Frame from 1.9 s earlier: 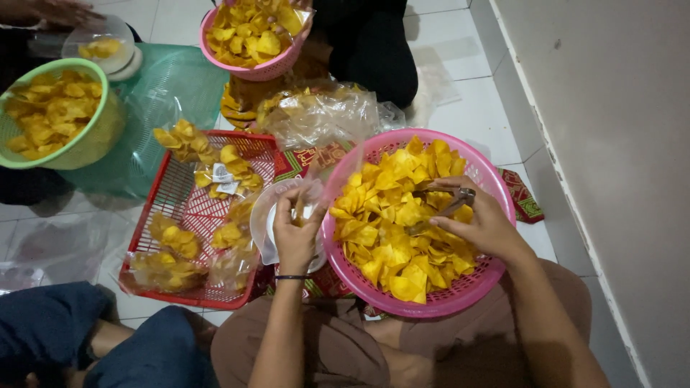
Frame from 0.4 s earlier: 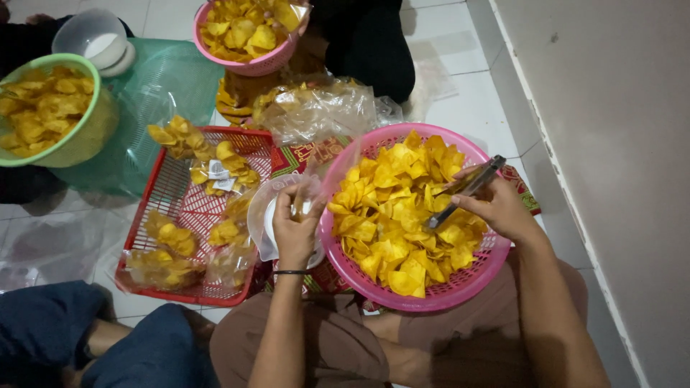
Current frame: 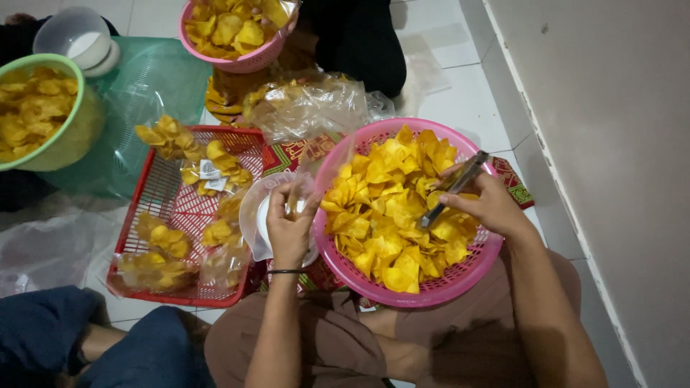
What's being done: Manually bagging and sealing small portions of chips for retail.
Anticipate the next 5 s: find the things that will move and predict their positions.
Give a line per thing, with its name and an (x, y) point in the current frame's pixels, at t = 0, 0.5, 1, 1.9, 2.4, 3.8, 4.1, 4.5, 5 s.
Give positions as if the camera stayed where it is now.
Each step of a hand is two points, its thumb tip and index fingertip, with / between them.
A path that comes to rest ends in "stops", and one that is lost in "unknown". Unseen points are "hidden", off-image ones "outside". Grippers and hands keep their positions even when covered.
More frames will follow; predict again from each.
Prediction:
metal tongs: (454, 189) (447, 197) (425, 203) (488, 171) (517, 153) (490, 150) (497, 150) (526, 150) (504, 159)
small clear plastic bag: (315, 178) (316, 179) (317, 178) (315, 179) (315, 178) (321, 178) (332, 185) (360, 183) (371, 190)
left hand: (321, 196)/(298, 184) (323, 198)/(301, 184) (324, 197)/(302, 184) (319, 199)/(298, 188) (319, 198)/(297, 186) (324, 199)/(301, 186) (325, 200)/(302, 188) (338, 206)/(318, 191) (353, 208)/(327, 186)
right hand: (443, 204)/(444, 176) (435, 215)/(434, 184) (417, 224)/(419, 194) (463, 189)/(467, 169) (497, 154)/(511, 134) (469, 158)/(486, 133) (477, 148)/(486, 139) (529, 146)/(523, 145) (510, 157)/(504, 149)

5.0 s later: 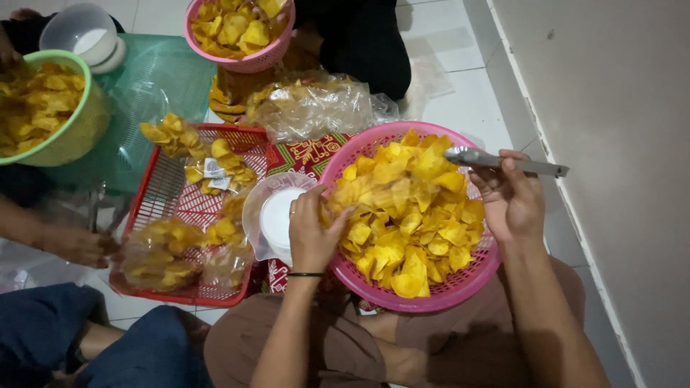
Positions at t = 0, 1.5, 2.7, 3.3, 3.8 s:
metal tongs: (506, 163) (516, 156) (456, 173) (478, 170) (485, 170)
small clear plastic bag: (372, 192) (273, 165) (302, 171) stops
left hand: (354, 210)/(328, 187) (312, 205)/(305, 185) (327, 203)/(313, 188) stops
right hand: (512, 161)/(506, 153) (506, 171)/(512, 139) (433, 190)/(442, 174) (447, 185)/(453, 167) (453, 181)/(463, 158)

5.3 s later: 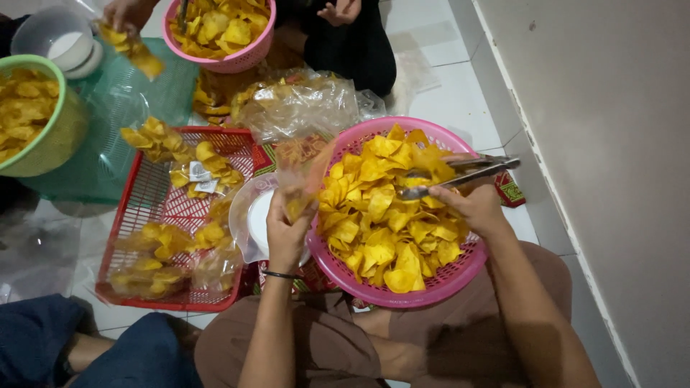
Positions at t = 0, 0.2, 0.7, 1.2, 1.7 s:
metal tongs: (461, 175) (460, 178) (487, 168) (471, 166) (511, 154)
small clear plastic bag: (302, 176) (312, 176) (326, 179) (337, 179) (350, 183)
right hand: (427, 200)/(439, 166) (427, 195)/(441, 154) (459, 189)/(461, 172) (445, 185)/(448, 173) (488, 162)/(491, 151)

